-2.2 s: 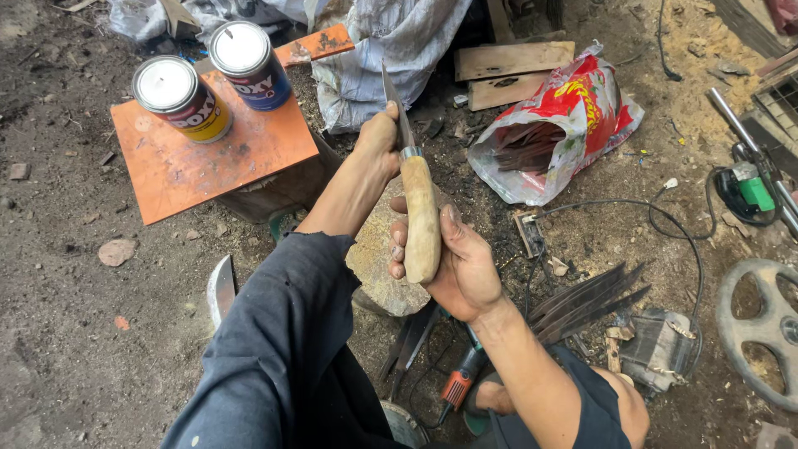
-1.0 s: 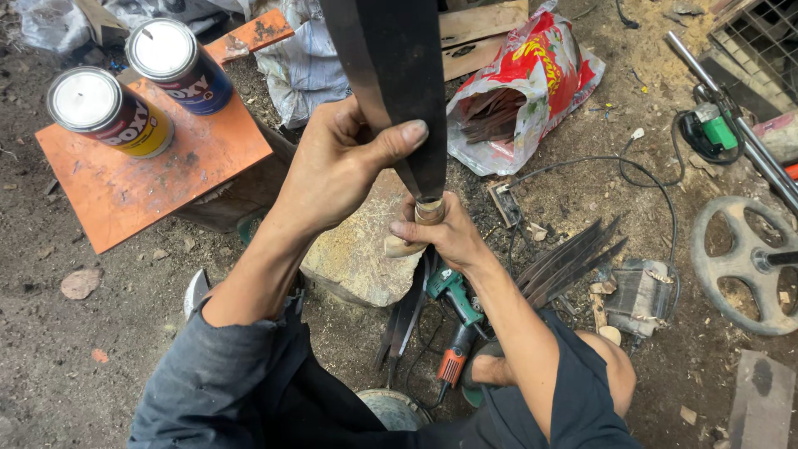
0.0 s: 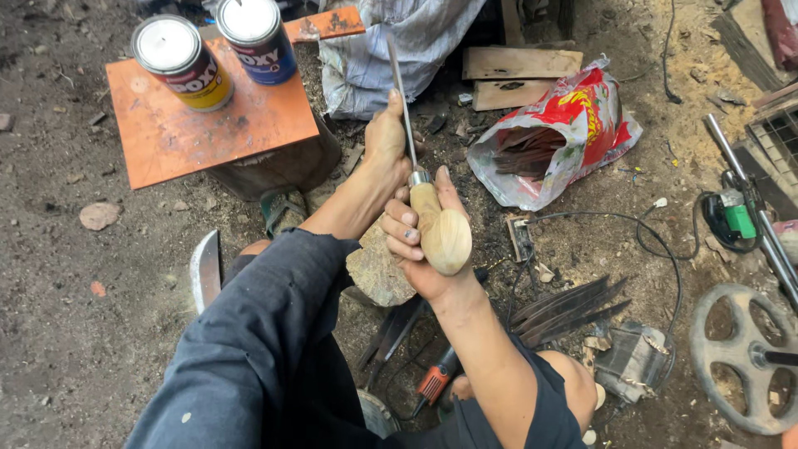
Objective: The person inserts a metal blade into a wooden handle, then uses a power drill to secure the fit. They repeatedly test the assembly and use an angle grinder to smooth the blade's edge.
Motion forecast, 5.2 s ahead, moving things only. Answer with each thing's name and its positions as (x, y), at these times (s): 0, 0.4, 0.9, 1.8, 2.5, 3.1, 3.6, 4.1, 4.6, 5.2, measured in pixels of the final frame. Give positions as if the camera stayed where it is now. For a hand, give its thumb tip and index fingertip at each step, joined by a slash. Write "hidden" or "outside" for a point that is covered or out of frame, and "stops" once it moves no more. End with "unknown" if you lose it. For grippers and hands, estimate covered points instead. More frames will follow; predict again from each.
curved wooden handle with metal ferrule: (436, 224) (436, 225) (453, 213) (451, 214) (448, 226) (449, 219) (424, 237) (403, 223) (395, 215) (448, 214)
machete blade with bright ground edge: (400, 97) (400, 91) (441, 63) (420, 155) (389, 332) (371, 151) (420, 78) (360, 72) (353, 76) (436, 58)
left hand: (392, 91)/(405, 115) (391, 79)/(403, 103) (457, 91)/(462, 105) (447, 193)/(449, 189) (425, 281)/(431, 273) (450, 199)/(449, 196) (443, 161)/(441, 137) (344, 53)/(370, 87) (334, 55)/(366, 93) (488, 136)/(486, 154)
right hand: (445, 173)/(407, 200) (444, 170)/(408, 197) (424, 204)/(439, 205) (428, 208)/(440, 192) (422, 235)/(451, 211) (435, 224)/(439, 209) (407, 225)/(414, 205) (408, 177)/(366, 202) (402, 179)/(362, 200) (422, 205)/(434, 203)

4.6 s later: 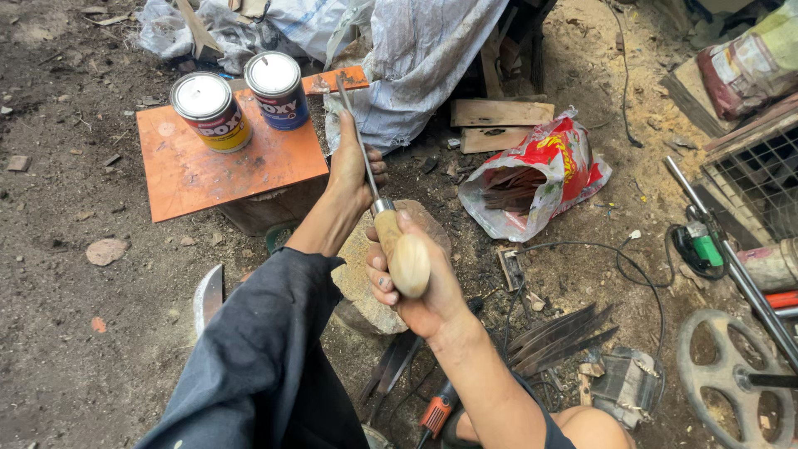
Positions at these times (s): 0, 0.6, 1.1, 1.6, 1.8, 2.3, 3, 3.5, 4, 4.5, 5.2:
curved wooden handle with metal ferrule: (400, 249) (444, 249) (424, 260) (405, 270) (404, 266) (406, 266) (404, 291) (407, 294) hidden hidden hidden
machete blade with bright ground edge: (355, 131) (441, 120) (402, 258) (383, 138) (370, 145) (374, 167) (385, 150) (394, 150) (465, 143) (488, 155) (487, 146)
left hand: (340, 114)/(367, 145) (483, 179)/(481, 194) (439, 270)/(442, 262) (378, 143)/(384, 155) (363, 141)/(377, 158) (368, 163)/(381, 176) (411, 180)/(386, 151) (414, 188)/(402, 154) (454, 216)/(449, 148) (462, 236)/(461, 164) (446, 203)/(461, 149)
right hand: (407, 217)/(370, 236) (421, 241)/(431, 240) (411, 281)/(416, 268) (396, 269)/(388, 252) (432, 244)/(384, 248) (429, 248)/(384, 245) (377, 302)/(392, 289) (381, 306)/(397, 291) (414, 277)/(417, 279) (406, 288)/(413, 259) (406, 239)/(416, 229)

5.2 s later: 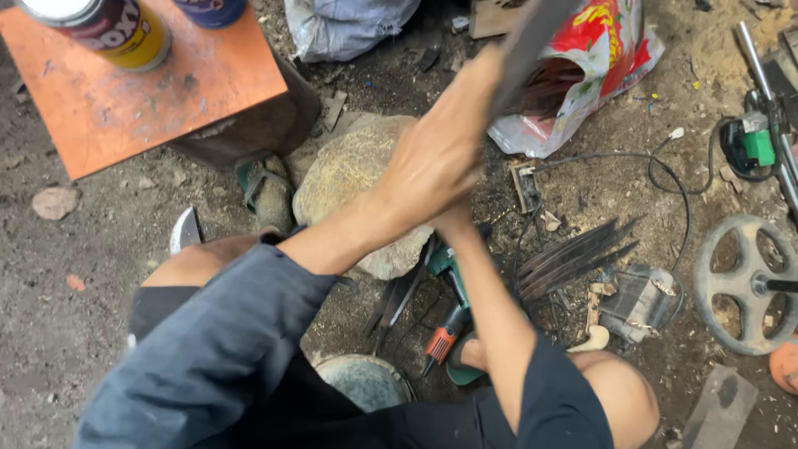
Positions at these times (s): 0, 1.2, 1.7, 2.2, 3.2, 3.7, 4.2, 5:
curved wooden handle with metal ferrule: hidden (439, 273) (442, 241) (430, 288) (420, 281) (404, 216) (416, 213) (442, 311)
machete blade with bright ground edge: (530, 50) (397, 41) (382, 66) (392, 52) (408, 53) (397, 153) (402, 147) (461, 253)
left hand: (462, 140)/(488, 59) (376, 30)/(417, 59) (359, 48)/(392, 97) (367, 27)/(405, 88) (422, 30)/(429, 52) (390, 115)/(389, 131) (420, 136)/(414, 130) (517, 207)/(517, 224)
right hand: (410, 170)/(423, 154) (470, 244)/(424, 238) (489, 234)/(418, 250) (396, 260)/(394, 248) (394, 247)/(400, 236) (472, 282)/(471, 285) (430, 333)/(435, 330) (439, 313)/(448, 308)

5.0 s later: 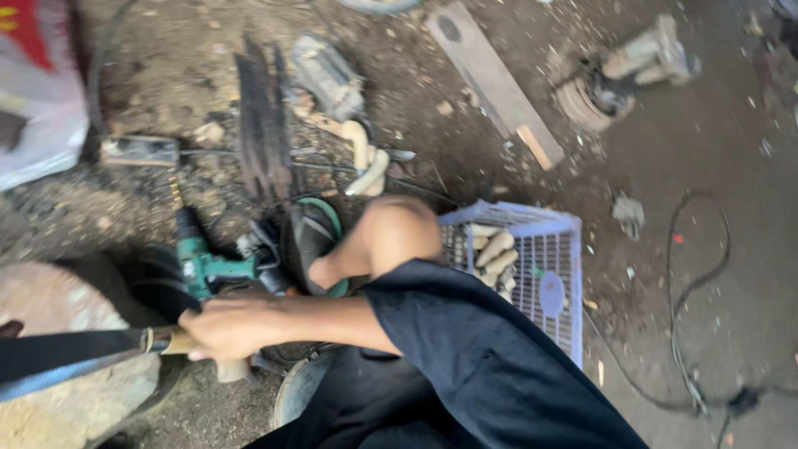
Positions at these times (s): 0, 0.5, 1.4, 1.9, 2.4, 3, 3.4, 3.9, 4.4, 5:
curved wooden handle with metal ferrule: (199, 345) (198, 361) (218, 410) (159, 422) (143, 438) (157, 395) outside (40, 344) outside outside
machete blade with bright ground edge: (62, 358) (66, 352) outside outside outside outside outside outside outside outside
left hand: (11, 266)/(60, 261) (66, 254)/(98, 254) outside outside outside outside outside outside unknown
right hand: (194, 356)/(205, 331) (146, 380)/(164, 344) (137, 438)/(158, 412) (88, 375)/outside (69, 400)/outside (89, 411)/(118, 394) outside outside outside outside

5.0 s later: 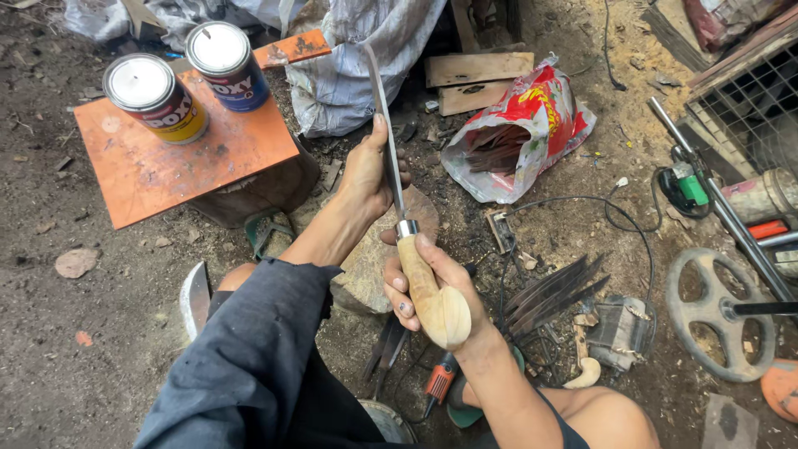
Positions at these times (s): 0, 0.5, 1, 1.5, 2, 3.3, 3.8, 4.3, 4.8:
curved wooden handle with metal ferrule: (428, 284) (468, 319) (450, 298) (452, 295) (489, 260) (488, 281) (493, 280) (502, 296) (475, 301)
machete blade with bright ground edge: (384, 125) (372, 115) (392, 140) (395, 145) (375, 187) (381, 323) stops
dark machete blade: hidden hidden hidden hidden (411, 296) (411, 296) (411, 296) (412, 314) (424, 205)
left hand: (376, 112)/(388, 139) (369, 110)/(362, 112) (374, 120)/(364, 115) (374, 117)/(366, 116) (363, 153)/(353, 141) (370, 338)/(372, 323) (379, 332)/(379, 323) (392, 338)/(394, 337) (421, 200)/(425, 204)
right hand: (426, 236)/(382, 240) (446, 290)/(425, 274) (433, 306)/(444, 288) (432, 306)/(446, 293) (476, 254)/(490, 240) (470, 275)/(485, 262) (475, 273)/(487, 261) (476, 281)/(490, 273) (462, 304)/(475, 279)

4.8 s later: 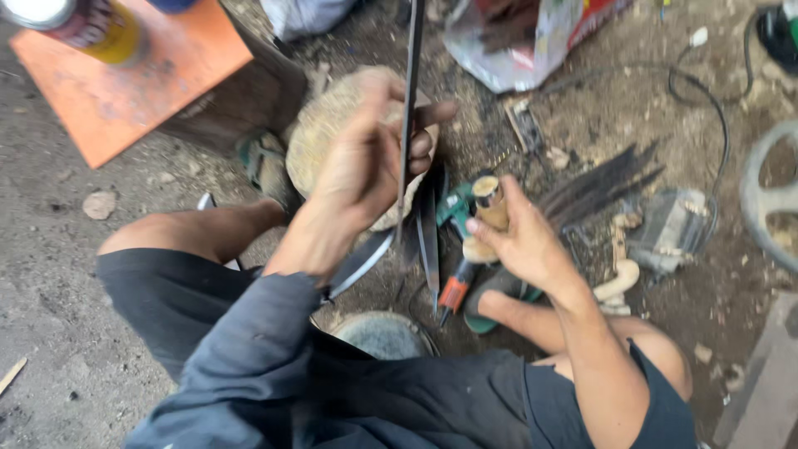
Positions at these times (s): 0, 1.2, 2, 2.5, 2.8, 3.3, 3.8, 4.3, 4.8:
curved wooden handle with metal ferrule: (487, 218) (452, 207) (427, 162) (414, 169) (424, 150) (407, 142) (323, 182) (326, 184) (339, 161)
dark machete blade: (410, 106) (393, 15) (376, 49) (383, 107) (371, 126) outside outside outside outside
left hand: (392, 100)/(405, 105) (422, 87)/(407, 48) (404, 136)/(406, 130) (403, 150)/(405, 147) (403, 141)/(406, 132) (358, 4)/outside outside outside outside/(330, 7)
right hand: (470, 223)/(488, 192) (430, 201)/(434, 181) (401, 170)/(401, 154) (392, 175)/(392, 161) (400, 161)/(405, 145) (390, 149)/(391, 128) (328, 110)/(264, 150) (327, 117)/(271, 157) (340, 102)/(278, 146)

